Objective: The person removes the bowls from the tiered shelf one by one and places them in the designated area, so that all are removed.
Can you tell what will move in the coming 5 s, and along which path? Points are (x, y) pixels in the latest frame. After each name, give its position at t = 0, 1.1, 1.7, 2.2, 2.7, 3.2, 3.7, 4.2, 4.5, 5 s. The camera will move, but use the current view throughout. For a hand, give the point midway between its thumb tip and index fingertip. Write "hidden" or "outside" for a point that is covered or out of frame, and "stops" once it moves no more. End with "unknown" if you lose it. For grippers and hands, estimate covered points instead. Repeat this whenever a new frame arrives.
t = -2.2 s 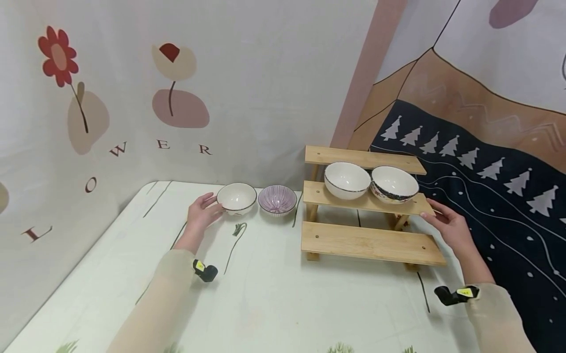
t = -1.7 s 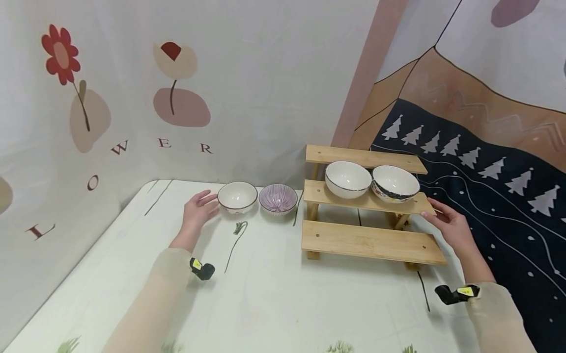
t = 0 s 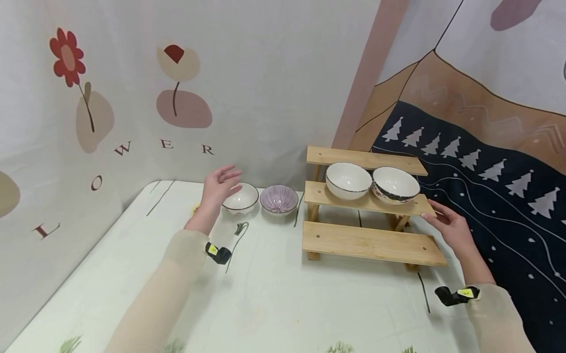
white bowl with thin dark rim: (348, 181) (348, 181) (348, 181) (348, 181) (348, 181) (349, 181) (349, 181) (347, 182) (344, 183) (335, 180)
left hand: (227, 171) (280, 161) (304, 168) (317, 172) (324, 174) (327, 174) (327, 173) (325, 175) (320, 175) (311, 174)

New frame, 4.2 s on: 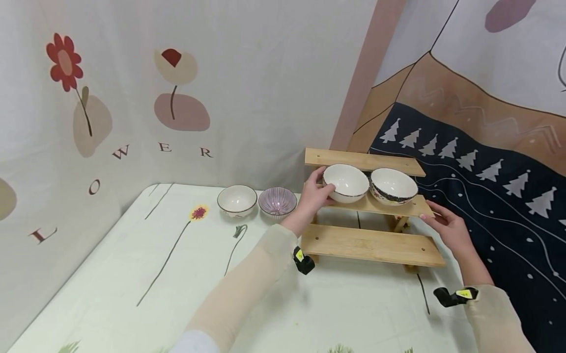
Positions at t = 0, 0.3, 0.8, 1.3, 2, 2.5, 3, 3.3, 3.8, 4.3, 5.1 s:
white bowl with thin dark rim: (346, 183) (343, 184) (334, 182) (323, 179) (303, 181) (290, 186) (279, 195) (275, 200) (273, 212) (274, 222) (274, 232)
left hand: (323, 176) (318, 177) (309, 175) (298, 173) (277, 176) (263, 182) (252, 190) (248, 196) (247, 206) (248, 215) (250, 224)

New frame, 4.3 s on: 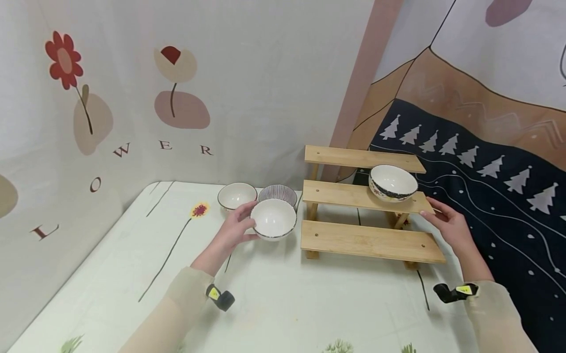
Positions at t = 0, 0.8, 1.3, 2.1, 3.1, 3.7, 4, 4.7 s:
white bowl with thin dark rim: (273, 220) (274, 229) (274, 234) stops
left hand: (247, 213) (249, 222) (249, 227) (249, 227) (244, 226) (244, 212) (248, 207) (277, 193)

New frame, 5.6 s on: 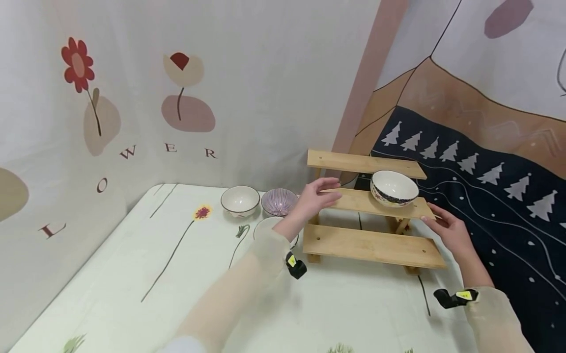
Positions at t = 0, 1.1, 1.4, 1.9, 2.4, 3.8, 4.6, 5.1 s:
white bowl with black patterned outside: (394, 188) (394, 188) (394, 188) (395, 189) (395, 189) (379, 187) (353, 181) (326, 177)
left hand: (333, 187) (363, 183) (367, 182) (372, 184) (368, 180) (353, 179) (326, 174) (300, 172)

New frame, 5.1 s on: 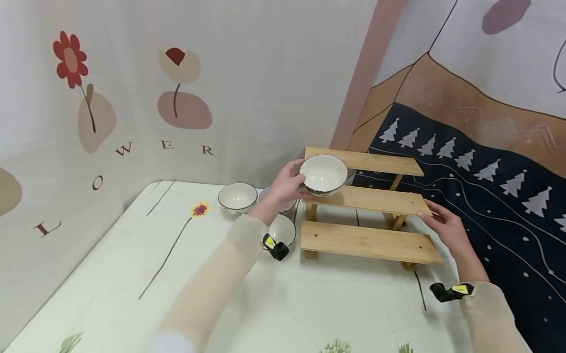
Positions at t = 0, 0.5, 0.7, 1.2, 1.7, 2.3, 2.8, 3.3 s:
white bowl with black patterned outside: (324, 175) (295, 176) (281, 178) (249, 192) (232, 208) (228, 225) (227, 231) (226, 231)
left hand: (298, 169) (267, 172) (254, 174) (221, 187) (205, 205) (201, 220) (199, 226) (199, 227)

